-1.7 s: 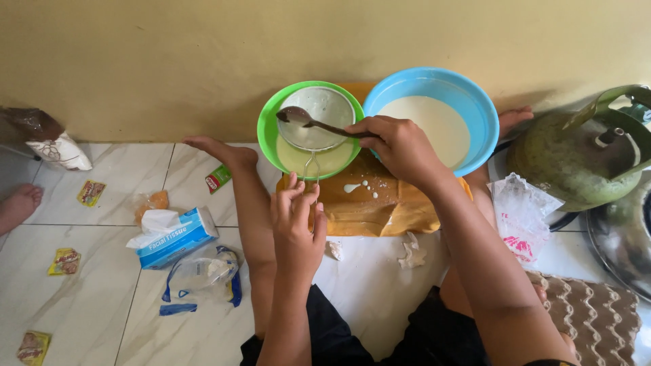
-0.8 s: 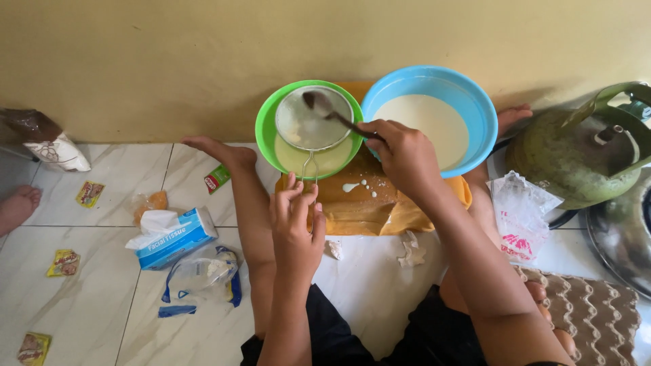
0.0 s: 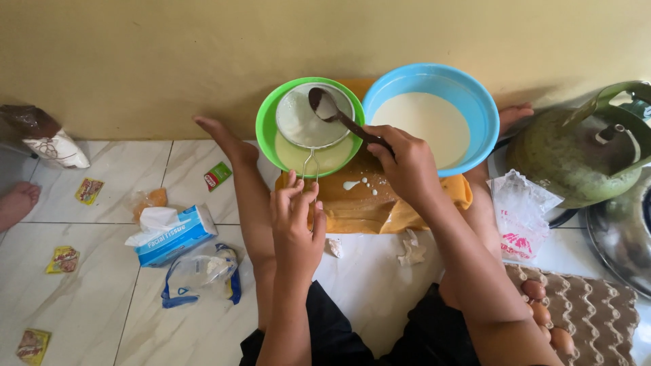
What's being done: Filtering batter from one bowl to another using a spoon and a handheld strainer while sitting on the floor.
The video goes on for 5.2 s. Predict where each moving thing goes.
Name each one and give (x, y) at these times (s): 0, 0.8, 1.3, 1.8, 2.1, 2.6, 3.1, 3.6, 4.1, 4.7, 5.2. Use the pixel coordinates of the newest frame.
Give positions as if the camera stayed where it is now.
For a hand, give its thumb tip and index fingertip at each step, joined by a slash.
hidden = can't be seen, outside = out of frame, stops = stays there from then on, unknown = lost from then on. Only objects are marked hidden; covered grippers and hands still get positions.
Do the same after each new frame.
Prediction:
dark brown ladle spoon: (345, 120) (346, 116) (365, 113) (452, 149) (447, 165) (413, 131) (439, 118) (412, 156) (446, 153) (461, 127) (444, 168)
right hand: (370, 145)/(366, 131) (370, 148)/(367, 131) (395, 150)/(393, 125) (485, 161)/(490, 143) (475, 165)/(471, 148) (418, 138)/(419, 136) (450, 126)/(450, 121) (439, 163)/(437, 159) (470, 152)/(474, 153) (471, 128)/(484, 131) (476, 165)/(480, 167)

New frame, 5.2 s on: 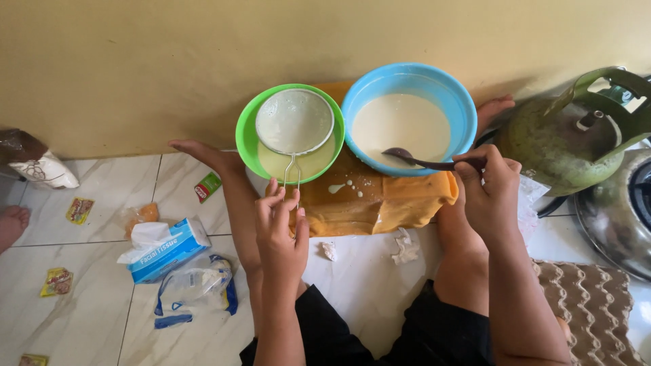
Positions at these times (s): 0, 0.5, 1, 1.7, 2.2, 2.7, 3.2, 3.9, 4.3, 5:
dark brown ladle spoon: (425, 165) (429, 138) (426, 115) (425, 139) (429, 145) (427, 146) (426, 145) (428, 143) stops
handheld metal mesh strainer: (294, 125) (293, 126) (295, 127) (308, 116) (300, 117) (306, 90) (338, 67) (294, 103) (313, 77) (298, 62)
left hand: (301, 209)/(302, 196) (301, 209)/(302, 196) (301, 209)/(302, 196) (308, 211)/(310, 209) (299, 204)/(288, 176) (300, 170)/(293, 150) (302, 145)/(294, 129) (265, 187)/(256, 175) (290, 150)/(277, 135) (286, 134)/(267, 137)
right hand: (456, 160)/(460, 162) (446, 141)/(457, 145) (464, 128)/(461, 121) (489, 168)/(481, 157) (486, 180)/(483, 170) stops

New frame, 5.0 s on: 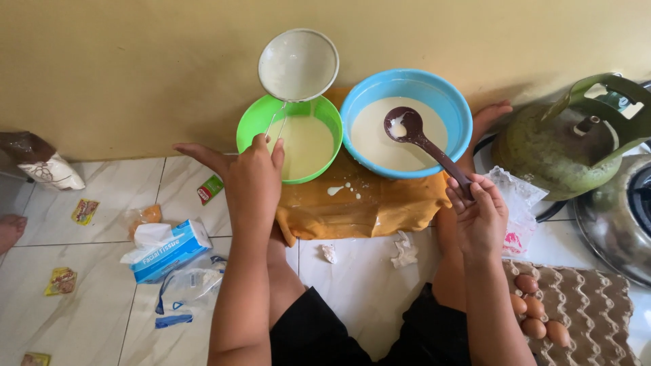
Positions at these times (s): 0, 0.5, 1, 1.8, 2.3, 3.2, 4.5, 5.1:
handheld metal mesh strainer: (298, 69) (294, 104) (319, 78) (283, 91) (306, 91) (331, 73) (317, 75) (335, 72)
left hand: (286, 138)/(268, 141) (277, 169)/(263, 161) (299, 143)/(287, 134) (270, 162)/(257, 157) (277, 158)/(181, 159) (307, 130)/(297, 128) (297, 136)/(285, 132) (312, 125)/(301, 127)
right hand: (478, 186)/(475, 177) (476, 186)/(474, 178) (477, 187)/(474, 177) (477, 186)/(474, 177) (477, 186)/(474, 178) (472, 189)/(471, 182) (470, 190)/(475, 194) (474, 189)/(477, 194)

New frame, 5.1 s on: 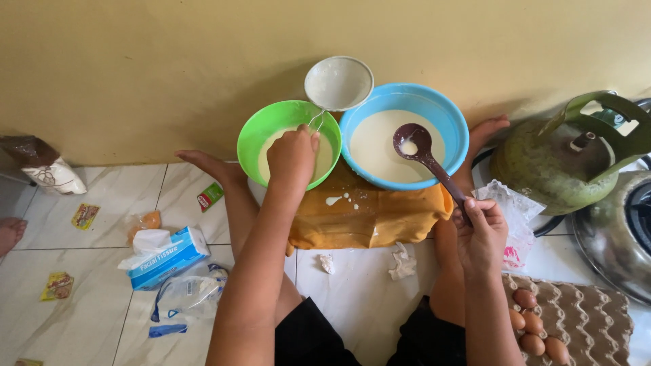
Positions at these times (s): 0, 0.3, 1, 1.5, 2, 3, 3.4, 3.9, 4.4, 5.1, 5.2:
dark brown ladle spoon: (433, 166) (433, 167) (426, 163) (404, 162) (400, 166) (395, 167) (396, 164) (396, 162) (397, 160) (403, 161) (396, 170)
handheld metal mesh strainer: (338, 86) (323, 89) (305, 102) (306, 101) (305, 108) (305, 119) stops
left hand: (315, 136)/(304, 138) (301, 146)/(289, 147) (289, 163)/(278, 152) (293, 163)/(281, 151) (292, 173)/(281, 157) (296, 185)/(285, 169) stops
right hand: (472, 202)/(475, 208) (472, 204)/(476, 208) (446, 184)/(453, 177) (425, 175)/(425, 170) (426, 181)/(428, 173) (424, 181)/(420, 173) (424, 176)/(423, 169) (424, 177)/(422, 168) (424, 175)/(422, 166) (428, 175)/(425, 167) (420, 181)/(417, 175)

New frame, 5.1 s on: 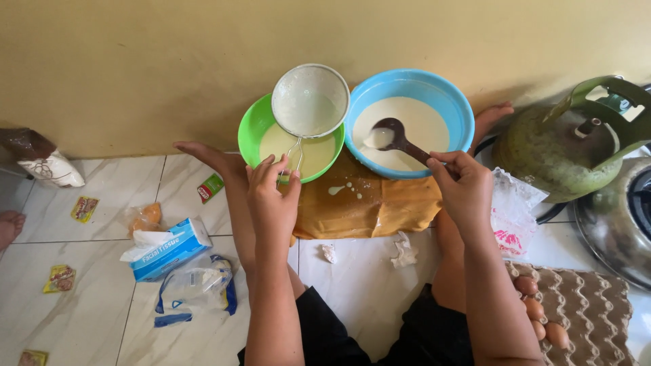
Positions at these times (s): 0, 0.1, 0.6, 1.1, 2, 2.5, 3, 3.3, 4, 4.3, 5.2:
dark brown ladle spoon: (411, 149) (403, 159) (404, 149) (392, 162) (317, 101) (338, 110) (323, 126) (394, 109) (435, 168) (407, 159) (426, 169)
right hand: (436, 164)/(433, 156) (428, 170)/(424, 163) (434, 162)/(431, 155) (429, 171)/(423, 170) (346, 135)/(340, 121) (355, 133)/(358, 124) (351, 148)/(352, 136) (412, 141)/(415, 122) (466, 171)/(474, 143) (422, 163)/(425, 159) (443, 161)/(437, 164)

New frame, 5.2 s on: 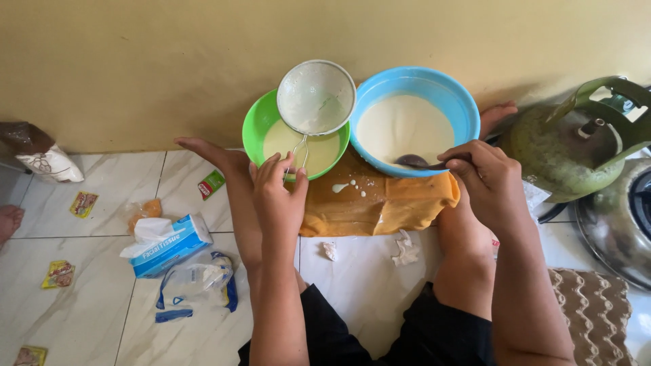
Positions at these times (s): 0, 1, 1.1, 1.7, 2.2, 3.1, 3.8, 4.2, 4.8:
dark brown ladle spoon: (432, 167) (410, 154) (409, 160) (395, 131) (446, 144) (417, 125) (404, 164) (426, 159) (421, 155)
right hand: (449, 158)/(443, 162) (423, 155)/(421, 156) (427, 158)/(423, 161) (401, 143)/(404, 142) (448, 137)/(451, 148) (418, 137)/(420, 136) (440, 159)/(427, 162) (471, 163)/(456, 163) (458, 196)/(458, 181)

